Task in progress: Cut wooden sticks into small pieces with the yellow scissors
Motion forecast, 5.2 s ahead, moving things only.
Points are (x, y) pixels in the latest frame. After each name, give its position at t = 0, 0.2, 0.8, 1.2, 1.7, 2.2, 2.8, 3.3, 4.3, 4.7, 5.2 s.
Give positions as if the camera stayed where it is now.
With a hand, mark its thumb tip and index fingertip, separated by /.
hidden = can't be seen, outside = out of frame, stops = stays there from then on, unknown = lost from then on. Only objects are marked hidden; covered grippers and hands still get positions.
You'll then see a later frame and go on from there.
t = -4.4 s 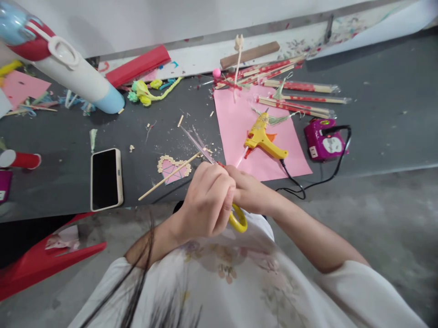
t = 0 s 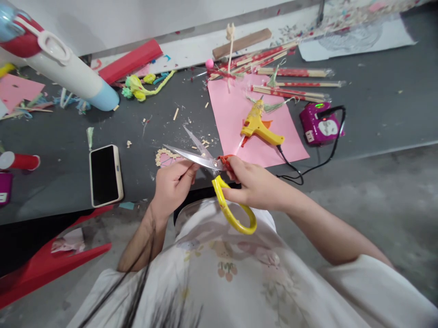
left hand: (197, 165)/(192, 184) (199, 165)/(199, 172) (197, 167)/(200, 177) (197, 169)/(198, 181) (196, 169)/(201, 163) (197, 169)/(201, 178) (198, 169)/(201, 174) (196, 172)/(201, 176) (196, 172)/(200, 170) (198, 173)/(200, 181) (197, 173)/(201, 173)

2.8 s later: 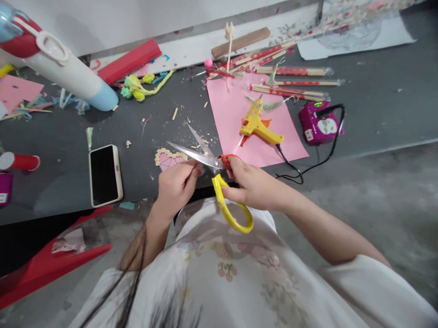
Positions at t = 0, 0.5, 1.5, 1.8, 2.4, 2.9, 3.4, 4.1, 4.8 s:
left hand: (197, 168)/(201, 173) (195, 171)/(200, 176) (195, 171)/(199, 169) (197, 172)/(200, 180) (196, 172)/(200, 172) (200, 171)/(199, 185) (200, 169)/(201, 181) (193, 172)/(201, 164) (197, 172)/(197, 183)
right hand: (218, 189)/(226, 176) (218, 191)/(223, 172) (217, 189)/(225, 175) (217, 197)/(223, 175) (219, 190)/(229, 178) (216, 199)/(227, 177) (218, 192)/(225, 177) (217, 194)/(229, 181) (217, 196)/(230, 180)

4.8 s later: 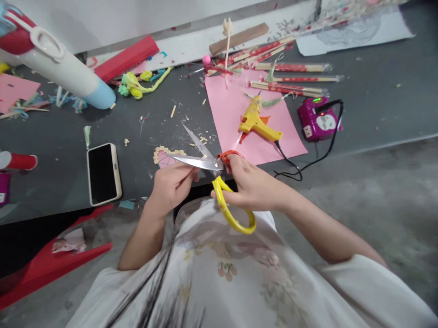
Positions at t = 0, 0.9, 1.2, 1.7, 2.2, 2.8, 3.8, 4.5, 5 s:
yellow-handled scissors: (218, 176) (216, 174) (217, 176) (218, 177) (217, 175) (218, 177) (219, 176) (216, 159) (213, 140)
thin wooden stick: (183, 178) (183, 177) (183, 178) (184, 178) (183, 174) (183, 177) (183, 175) (177, 154) (169, 140)
left hand: (195, 169)/(195, 180) (193, 170)/(197, 171) (195, 171)/(196, 181) (196, 170)/(195, 184) (196, 168)/(197, 169) (191, 172)/(198, 177) (194, 169)/(193, 180) (195, 146)/(197, 153) (189, 129)/(193, 143)
right hand: (216, 193)/(229, 177) (218, 192)/(230, 177) (217, 197)/(230, 177) (219, 194)/(229, 177) (220, 190)/(227, 176) (216, 199)/(225, 173) (222, 193)/(233, 179) (213, 172)/(224, 170) (207, 150)/(220, 156)

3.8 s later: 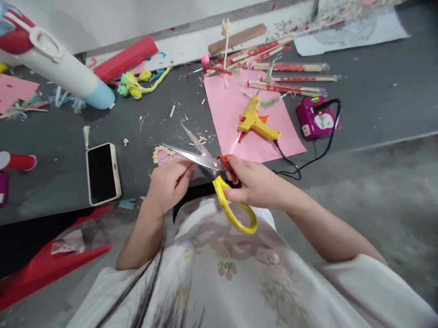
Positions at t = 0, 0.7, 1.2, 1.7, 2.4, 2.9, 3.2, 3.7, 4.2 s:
yellow-handled scissors: (218, 175) (215, 158) (212, 139) (213, 135) (215, 131) (200, 141) (201, 142) (199, 146) (199, 146)
thin wooden stick: (182, 174) (177, 154) (168, 139) (169, 138) (172, 136) (151, 144) (150, 146) (154, 145) (159, 147)
left hand: (193, 168)/(192, 179) (194, 145)/(196, 152) (188, 128)/(192, 143) (191, 126)/(195, 141) (194, 124)/(196, 141) (174, 130)/(176, 143) (174, 134)/(178, 137) (172, 138)/(178, 133) (171, 140)/(181, 142)
right hand: (221, 192)/(232, 178) (212, 171)/(223, 169) (206, 149)/(219, 156) (209, 143)/(225, 154) (209, 140)/(225, 150) (197, 160)/(213, 145) stops

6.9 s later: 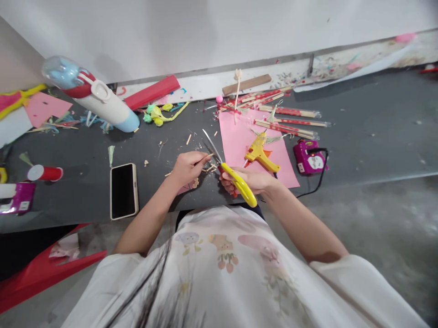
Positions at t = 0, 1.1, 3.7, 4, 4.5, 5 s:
yellow-handled scissors: (227, 169) (218, 181) (209, 166) (215, 174) (219, 174) (222, 163)
thin wooden stick: (190, 164) (187, 177) (170, 177) (179, 174) (184, 172) (186, 163)
left hand: (210, 158)/(211, 162) (201, 170)/(199, 186) (241, 199)/(235, 208) (187, 169)/(189, 169) (204, 164)/(196, 175) (205, 155)/(197, 166)
right hand: (219, 178)/(231, 180) (215, 200)/(223, 179) (210, 194)/(215, 185) (214, 193)/(224, 182) (219, 190)/(226, 183) (220, 178)/(228, 182)

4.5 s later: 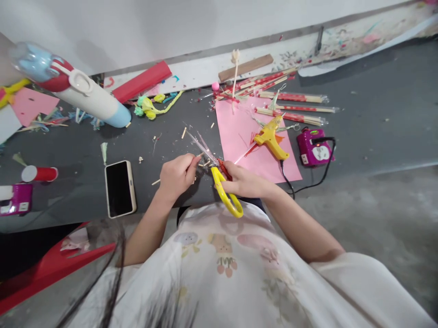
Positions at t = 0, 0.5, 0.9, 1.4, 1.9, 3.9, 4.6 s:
yellow-handled scissors: (216, 169) (218, 158) (221, 156) (211, 165) (217, 172) (199, 160) (211, 166)
thin wooden stick: (178, 169) (180, 159) (181, 157) (177, 165) (177, 170) hidden (173, 160)
left hand: (198, 160)/(192, 171) (200, 150)/(192, 162) (202, 147)/(190, 161) (192, 155)/(188, 172) (191, 161)/(188, 182) (227, 191)/(225, 199) (197, 152)/(194, 156)
right hand: (215, 187)/(223, 180) (216, 175)/(225, 178) (219, 171)/(226, 171) (215, 188)/(219, 168) (225, 195)/(222, 170) unknown

